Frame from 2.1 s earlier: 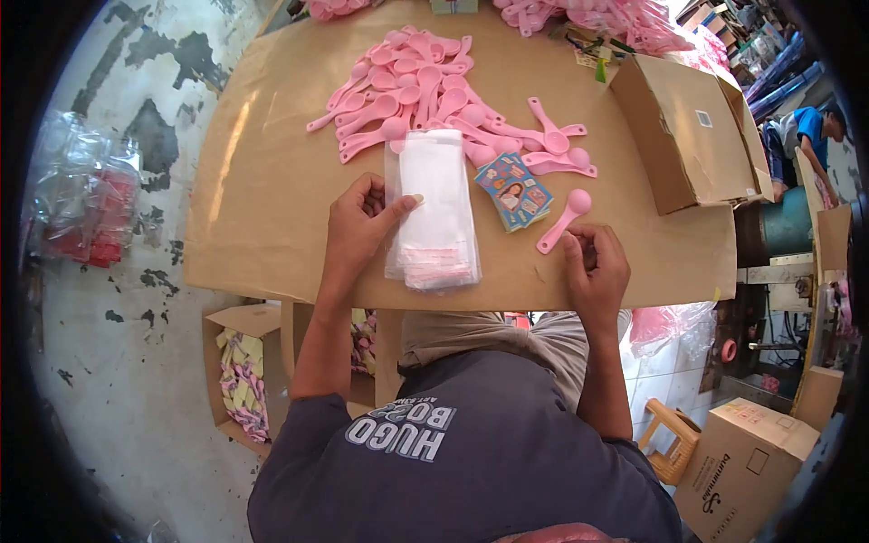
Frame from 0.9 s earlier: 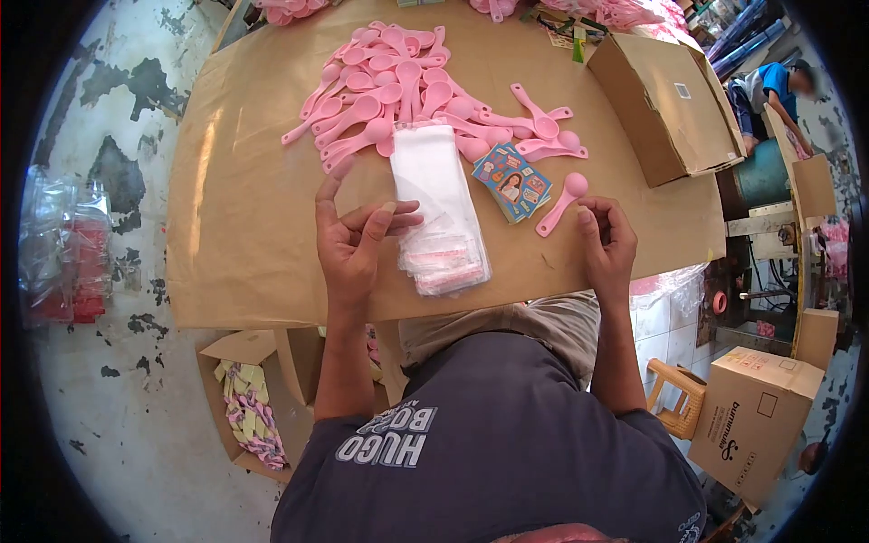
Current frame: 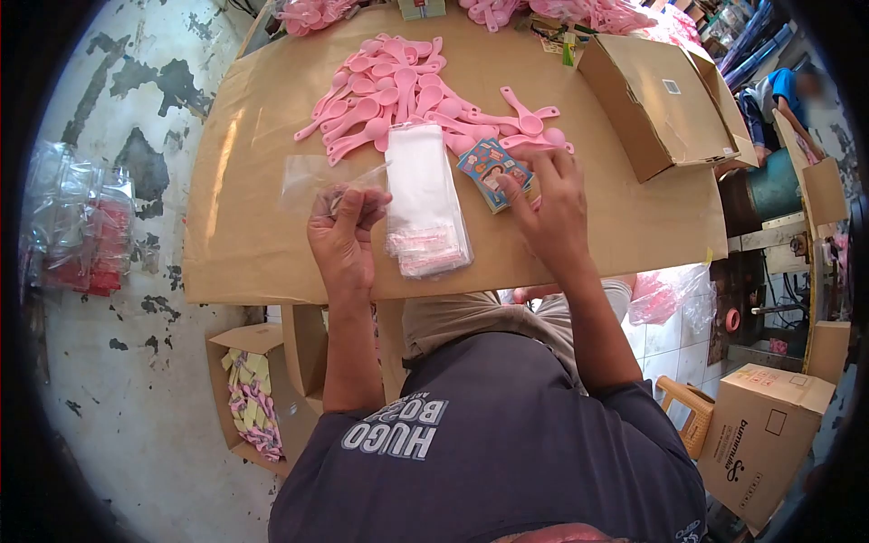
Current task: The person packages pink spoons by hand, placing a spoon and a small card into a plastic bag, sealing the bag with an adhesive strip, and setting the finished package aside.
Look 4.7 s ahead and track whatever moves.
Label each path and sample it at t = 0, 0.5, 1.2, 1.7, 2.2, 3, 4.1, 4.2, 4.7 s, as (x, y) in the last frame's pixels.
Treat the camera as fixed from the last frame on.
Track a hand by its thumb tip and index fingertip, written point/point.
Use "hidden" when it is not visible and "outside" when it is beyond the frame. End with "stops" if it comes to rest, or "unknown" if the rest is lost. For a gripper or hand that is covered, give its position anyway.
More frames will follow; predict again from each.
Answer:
clear plastic bag: (333, 183) (351, 184) (378, 158) (429, 169) (460, 200) (518, 280) (521, 302) (493, 296) (390, 281)
blue picture card: (494, 171) (501, 158) (476, 213) (474, 198) (458, 209) (507, 280) (505, 276) (473, 271) (377, 268)
left hand: (347, 189)/(343, 180) (381, 181)/(379, 167) (434, 183)/(453, 176) (487, 204)/(499, 191) (478, 217)/(490, 196) (525, 293)/(511, 219) (536, 301)/(556, 256) (494, 289)/(515, 248) (369, 265)/(381, 222)
right hand: (499, 179)/(517, 158) (514, 169)/(518, 167) (493, 214)/(489, 209) (524, 209)/(525, 203) (523, 227)/(510, 211) (543, 300)/(532, 287) (528, 301)/(562, 281) (520, 301)/(550, 272) (546, 221)/(553, 209)

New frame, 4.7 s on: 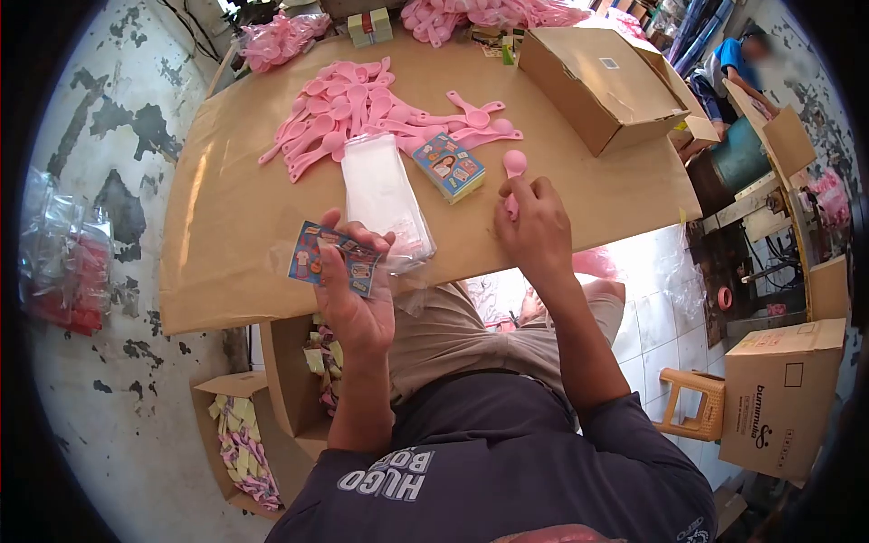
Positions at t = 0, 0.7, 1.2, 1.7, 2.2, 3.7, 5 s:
clear plastic bag: (346, 265) (382, 234) (459, 248) (452, 268) (487, 280) (458, 290) (462, 283)
blue picture card: (335, 259) (368, 228) (454, 243) (444, 257) (478, 288) (458, 293) (461, 283)
pink plastic spoon: (513, 181) (464, 266) (442, 231) (434, 241) (497, 255) hidden hidden
left hand: (323, 245)/(335, 208) (343, 218)/(371, 174) (456, 226)/(489, 198) (432, 230)/(476, 203) (424, 257)/(450, 211) (465, 268)/(462, 254) (454, 290)/(442, 250)
right hand: (503, 200)/(509, 188) (507, 281)/(500, 267) (504, 279)/(526, 248) (526, 281)/(524, 257) (502, 291)/(507, 259) (565, 243)/(562, 236) (476, 283)/(493, 250)

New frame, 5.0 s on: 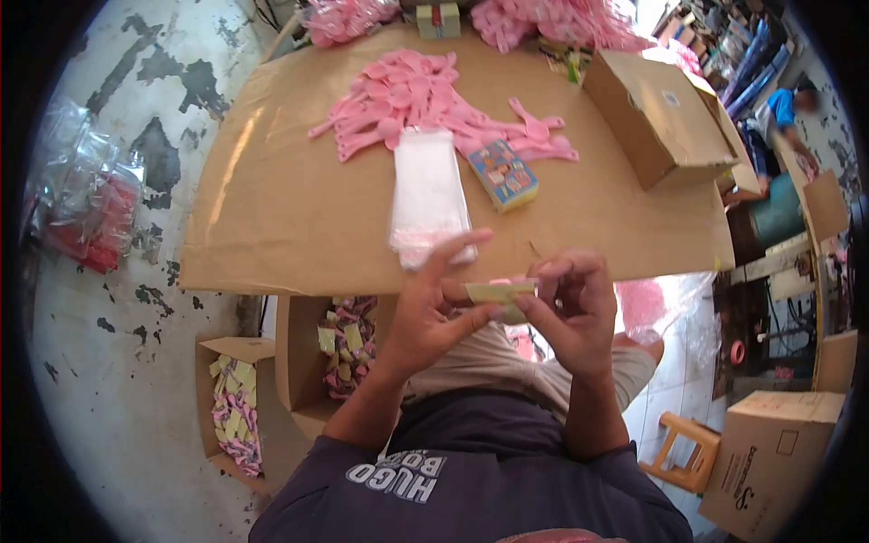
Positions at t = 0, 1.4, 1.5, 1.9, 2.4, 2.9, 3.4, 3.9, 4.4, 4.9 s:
clear plastic bag: (500, 295) (309, 197) stops
blue picture card: (500, 295) (311, 198) stops
clear plastic bag: (429, 194) (434, 198) (428, 196) (396, 199) (389, 190) (382, 163) (376, 175) (375, 181) (338, 177) (347, 192)
blue picture card: (502, 172) (529, 157) (531, 160) (532, 160) (548, 153) (439, 185) (425, 195) (447, 182) (437, 180) (442, 212)
left hand: (494, 301)/(489, 259) (407, 188)/(393, 198) (399, 187)/(389, 198) (363, 178)/(364, 182) (374, 177)/(380, 185) (387, 187)/(394, 190) (371, 179)/(371, 185) (380, 183)/(373, 196) (345, 177)/(345, 178) (363, 189)/(364, 178)
right hand: (515, 298)/(540, 268) (537, 163)/(543, 175) (538, 164)/(543, 174) (541, 166)/(545, 174) (553, 162)/(552, 161) (452, 193)/(456, 192) (428, 197)/(450, 205) (450, 190)/(458, 191) (446, 184)/(449, 167) (451, 218)/(449, 219)

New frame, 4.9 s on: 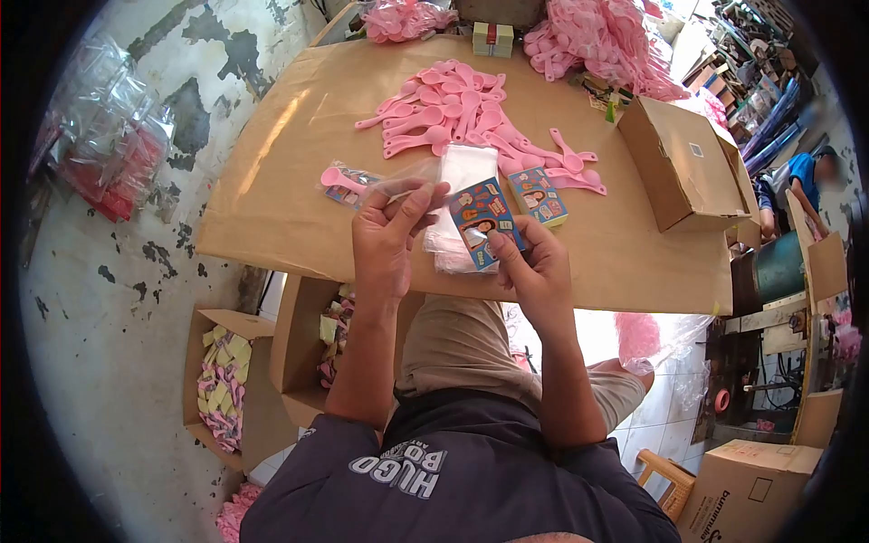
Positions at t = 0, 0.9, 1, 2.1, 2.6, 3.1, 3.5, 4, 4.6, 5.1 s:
clear plastic bag: (403, 187) (499, 228) (500, 225) (547, 220) (538, 272) (496, 255) (442, 236) (431, 242) (428, 220) (512, 257)
blue picture card: (486, 223) (547, 255) (547, 252) (549, 237) (535, 268) (484, 244) (429, 221) (415, 228) (410, 211) (495, 241)
pink plastic spoon: (573, 175) (573, 175) (573, 175) (573, 175) (573, 175) (573, 175) (573, 175) (574, 170) (578, 255) (505, 267)
left hand: (420, 187)/(420, 177) (526, 237)/(527, 222) (522, 235)/(521, 220) (553, 277)/(555, 236) (545, 240)/(543, 174) (499, 224)/(513, 182) (428, 193)/(446, 176) (410, 198)/(427, 180) (386, 185)/(405, 161) (474, 210)/(505, 192)
right hand: (497, 229)/(493, 230) (559, 264)/(552, 265) (562, 263)/(555, 264) (570, 252)/(560, 246) (550, 280)/(556, 285) (509, 272)/(529, 259) (501, 281)/(506, 270) (566, 177)/(560, 164) (625, 262)/(628, 255) (556, 300)/(556, 287)

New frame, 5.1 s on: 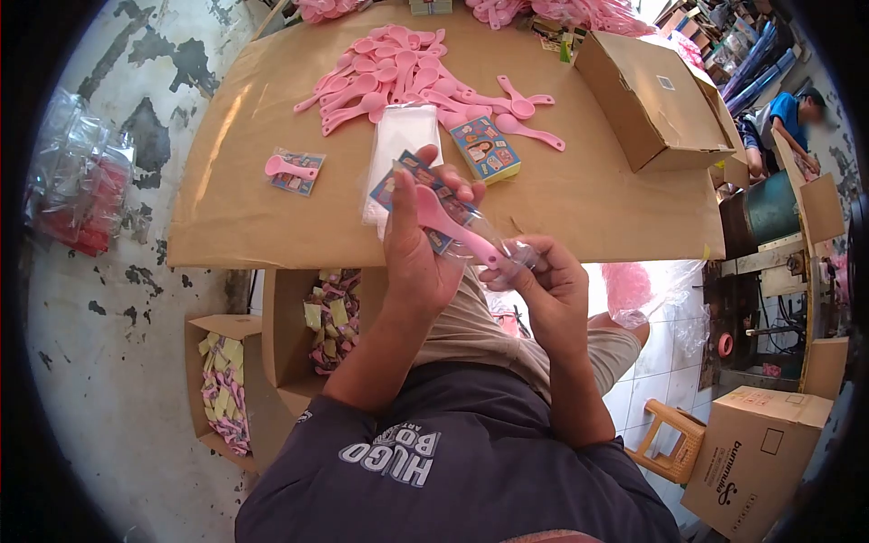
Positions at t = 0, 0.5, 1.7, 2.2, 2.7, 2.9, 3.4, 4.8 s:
clear plastic bag: (445, 217) (455, 226) (505, 253) (501, 262) (520, 276) (511, 270) (497, 267) (340, 229)
blue picture card: (424, 202) (449, 218) (502, 274) (496, 286) (510, 296) (500, 286) (497, 270) (338, 232)
pink plastic spoon: (455, 228) (441, 210) (511, 237) (522, 253) (532, 268) (515, 251) (510, 238) (344, 226)
left hand: (391, 173)/(429, 147) (426, 179)/(467, 170) (508, 244)/(513, 206) (513, 264)/(517, 197) (527, 273)/(533, 233) (512, 256)/(518, 232) (491, 244)/(500, 227) (363, 229)/(354, 197)
right hand: (506, 260)/(505, 245) (486, 277)/(502, 255) (558, 238)/(576, 211) (538, 217)/(545, 195) (639, 211)/(645, 202) (653, 242)/(654, 239) (538, 248)/(534, 235) (496, 250)/(512, 226)

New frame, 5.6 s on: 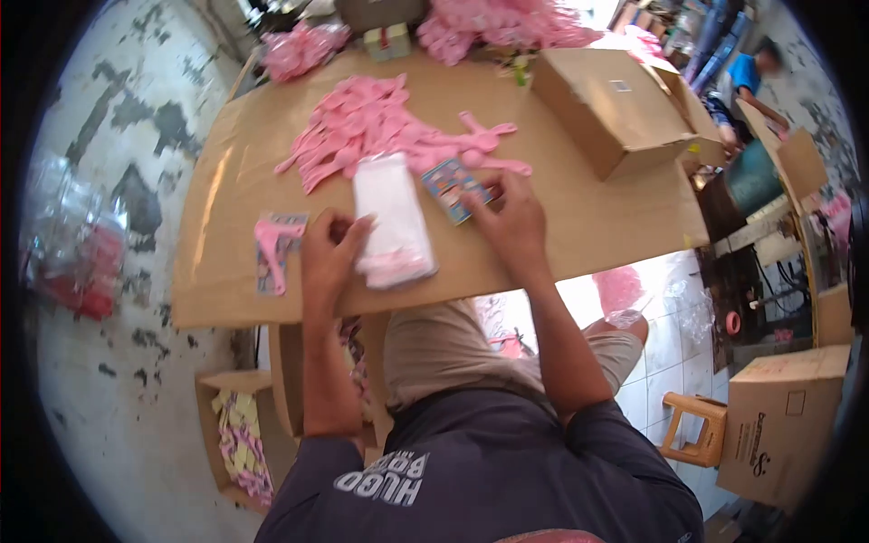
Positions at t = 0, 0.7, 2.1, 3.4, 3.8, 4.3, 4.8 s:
clear plastic bag: (391, 220) (372, 221) (298, 237) (461, 211) (475, 204) (466, 247) (374, 224)
blue picture card: (456, 187) (478, 177) (493, 168) (494, 225) (496, 219) (454, 237) (358, 217)
left hand: (365, 216)/(354, 227) (349, 211)/(348, 229) (311, 217)/(309, 205) (491, 223)/(499, 209) (521, 235)/(505, 185) (445, 205)/(437, 150) (325, 183)/(342, 155)
right hand: (464, 193)/(489, 184) (490, 185)/(501, 186) (507, 179)/(505, 180) (526, 236)/(522, 234) (527, 232)/(521, 222) (488, 252)/(497, 249) (501, 194)/(504, 181)

